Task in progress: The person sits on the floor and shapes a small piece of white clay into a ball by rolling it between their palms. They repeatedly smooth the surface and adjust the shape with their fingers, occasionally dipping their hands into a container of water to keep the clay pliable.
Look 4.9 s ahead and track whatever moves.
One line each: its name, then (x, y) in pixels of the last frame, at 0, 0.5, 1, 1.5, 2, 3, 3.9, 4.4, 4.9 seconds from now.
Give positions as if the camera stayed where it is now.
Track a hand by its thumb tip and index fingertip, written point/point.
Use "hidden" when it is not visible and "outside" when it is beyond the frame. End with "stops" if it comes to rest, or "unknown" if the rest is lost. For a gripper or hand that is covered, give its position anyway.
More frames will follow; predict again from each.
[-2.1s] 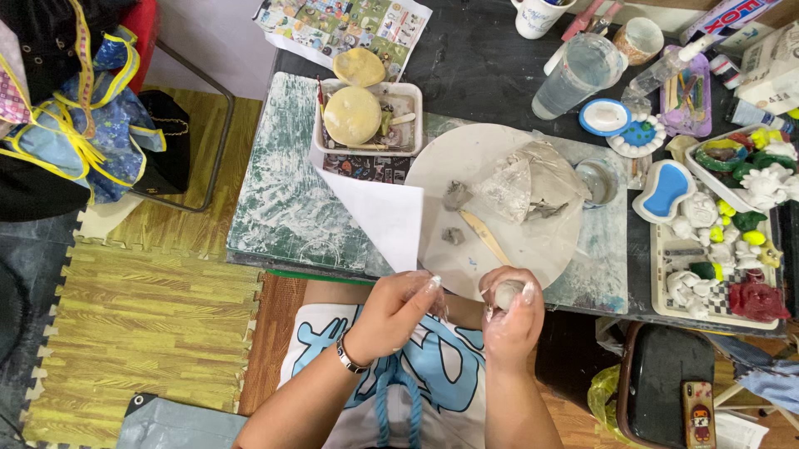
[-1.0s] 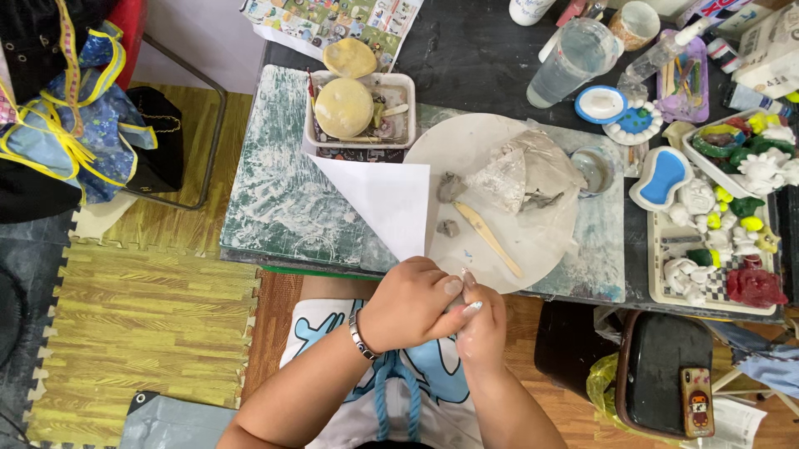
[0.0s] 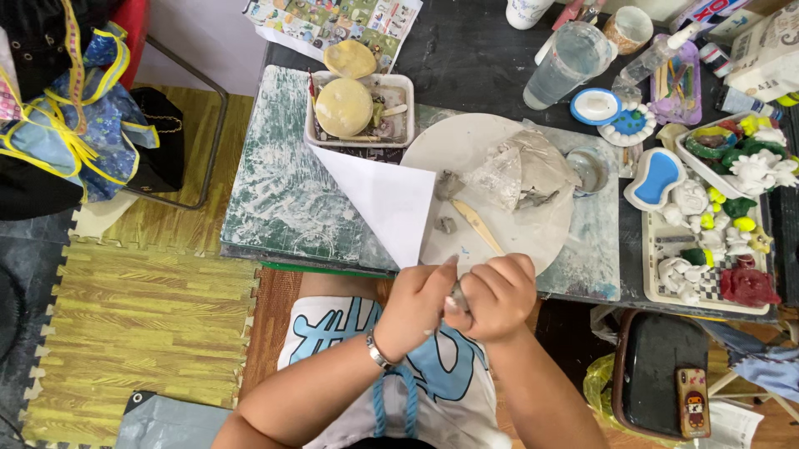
small lump of gray-white clay: (457, 297) (468, 284) (479, 273) (463, 248) (566, 118) hidden (622, 7) hidden hidden
left hand: (452, 262)/(445, 294) (450, 253)/(446, 285) (466, 255)/(459, 272) (473, 249)/(456, 230) (401, 281)/(408, 248) (352, 283)/(359, 271) (360, 277)/(373, 271) stops
right hand: (447, 288)/(465, 278) (479, 267)/(467, 282) (496, 255)/(464, 276) (489, 236)/(460, 262) (555, 141)/(575, 108) (589, 73)/(586, 58) (624, 26)/(645, 0) (625, 26)/(631, 15) (605, 46)/(611, 33)

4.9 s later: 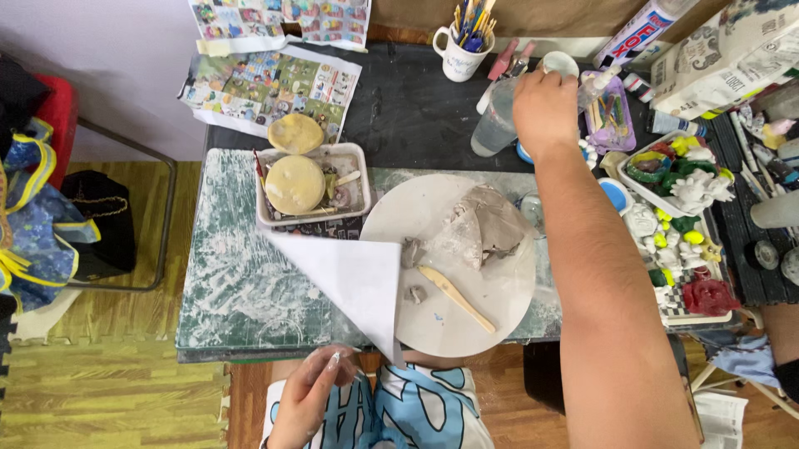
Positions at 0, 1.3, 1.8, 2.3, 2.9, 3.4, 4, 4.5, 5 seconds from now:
small lump of gray-white clay: hidden (378, 369) (419, 336) (414, 335) (408, 333) (440, 423) hidden hidden hidden
left hand: (333, 362)/(348, 354) (365, 330)/(392, 329) (392, 336)/(417, 330) (438, 397)/(427, 311) (384, 368)/(396, 319) outside/(484, 384) (401, 371)/(432, 303) (378, 352)/(424, 307) (369, 411)/(381, 319)
right hand: (530, 97)/(533, 84) (395, 392)/(388, 369) (439, 362)/(444, 300) (440, 310)/(433, 302) (423, 351)/(420, 349) (500, 337)/(481, 295) (423, 390)/(429, 377) (472, 328)/(485, 359) (397, 423)/(377, 391)

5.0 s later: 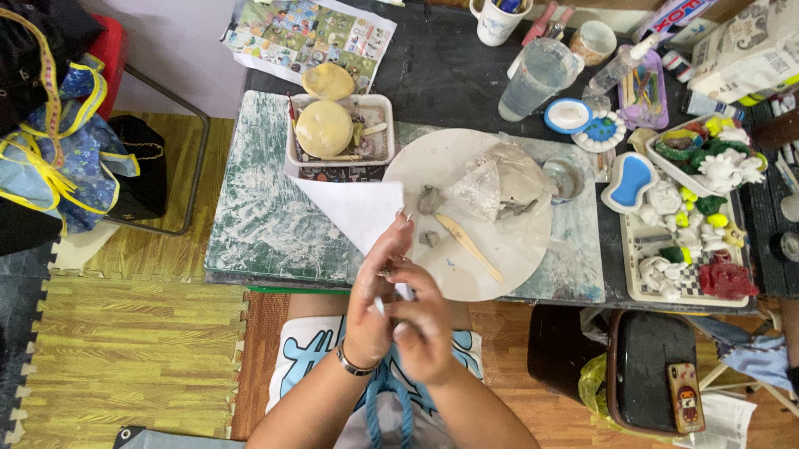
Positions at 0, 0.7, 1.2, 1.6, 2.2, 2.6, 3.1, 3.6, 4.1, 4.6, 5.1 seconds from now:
small lump of gray-white clay: hidden hidden hidden (428, 304) (438, 315) (447, 323) (439, 332) (430, 341) (421, 351) (423, 355) hidden
left hand: (378, 309)/(396, 238) outside/(464, 308) (423, 295)/(445, 266) (344, 278)/(382, 228) (381, 337)/(391, 270) (381, 293)/(409, 258) (352, 294)/(434, 260) (375, 312)/(419, 255) (400, 312)/(430, 256) (413, 340)/(430, 263) (429, 369)/(443, 276)
right hand: (403, 333)/(386, 306) (470, 378)/(487, 270) (493, 335)/(517, 257) (408, 290)/(424, 245) (476, 261)/(458, 248) (473, 286)/(473, 246) (385, 330)/(368, 300) (396, 336)/(388, 296) (424, 390)/(429, 313) (435, 353)/(412, 297) (447, 311)/(463, 290)

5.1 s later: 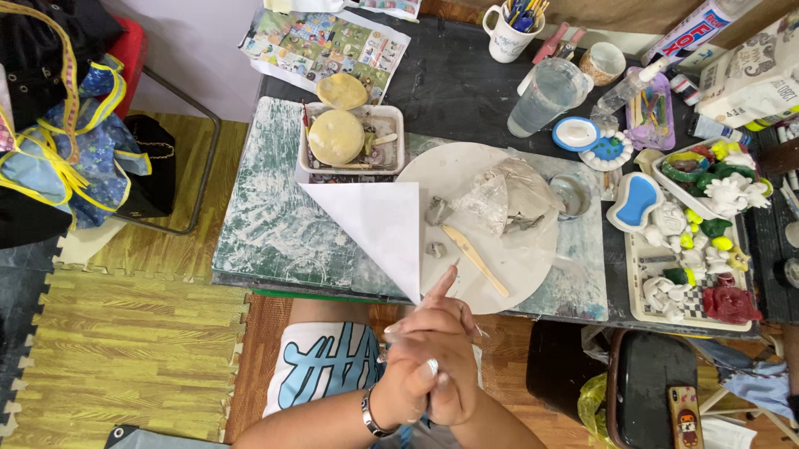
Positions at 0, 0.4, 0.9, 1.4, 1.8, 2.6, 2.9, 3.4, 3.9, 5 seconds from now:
left hand: (436, 368)/(452, 279) (437, 342)/(461, 337) (464, 359)/(476, 359) (384, 268)/(443, 247) (376, 274)/(436, 255) (354, 281)/(383, 245) (365, 289)/(413, 268) (356, 287)/(386, 251) (434, 317)/(423, 268) (353, 256)/(425, 239)
right hand: (452, 316)/(470, 295) (437, 308)/(457, 292) (484, 346)/(485, 305) (396, 330)/(395, 285) (376, 355)/(371, 303) (380, 353)/(378, 294) (392, 330)/(379, 289) (376, 365)/(372, 294) (390, 362)/(383, 312) (365, 382)/(353, 338)

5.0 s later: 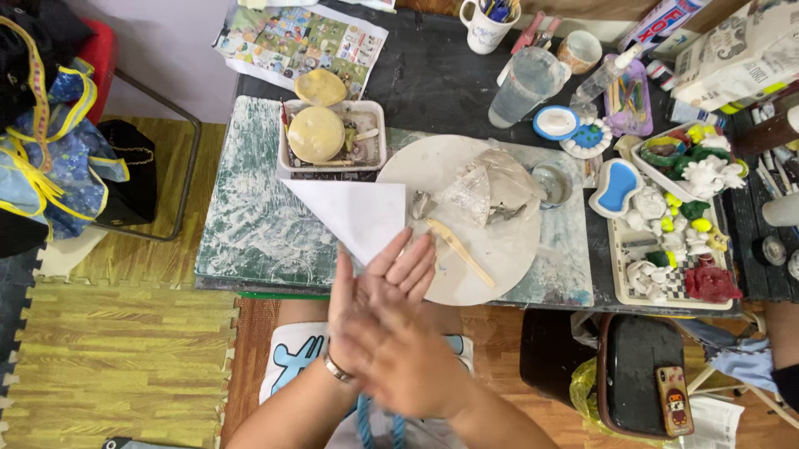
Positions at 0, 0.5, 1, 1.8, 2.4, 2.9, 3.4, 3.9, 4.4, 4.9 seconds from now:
left hand: (338, 253)/(410, 233) (355, 270)/(414, 242) (416, 312)/(426, 269) (406, 295)/(453, 284) (389, 293)/(434, 275) (387, 285)/(439, 274) (365, 286)/(399, 258) (326, 289)/(374, 250) (360, 317)/(395, 280) (412, 359)/(435, 297)
right hand: (354, 377)/(340, 334) (351, 368)/(334, 321) (380, 347)/(369, 299) (340, 423)/(322, 387) (394, 334)/(385, 284) (400, 327)/(413, 262) (386, 332)/(386, 279) (357, 366)/(359, 305) (353, 395)/(357, 319) (384, 399)/(403, 314)

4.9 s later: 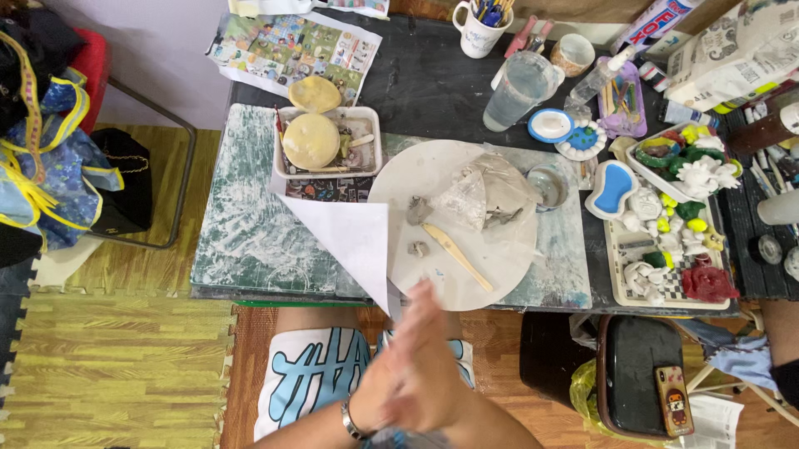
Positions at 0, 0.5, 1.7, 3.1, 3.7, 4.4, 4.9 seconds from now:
small lump of gray-white clay: hidden hidden (433, 357) (429, 360) (423, 369) (416, 380) (399, 372)
left hand: (409, 363)/(432, 298) (414, 446)/(435, 305) (401, 408)/(405, 284) (398, 383)/(407, 281) (387, 349)/(363, 269) (382, 400)/(402, 296) (370, 384)/(377, 282)
right hand: (381, 404)/(398, 319) (435, 371)/(450, 275) (462, 341)/(496, 259) (431, 347)/(437, 273) (397, 431)/(411, 344) (424, 374)/(458, 300) (415, 374)/(446, 298)

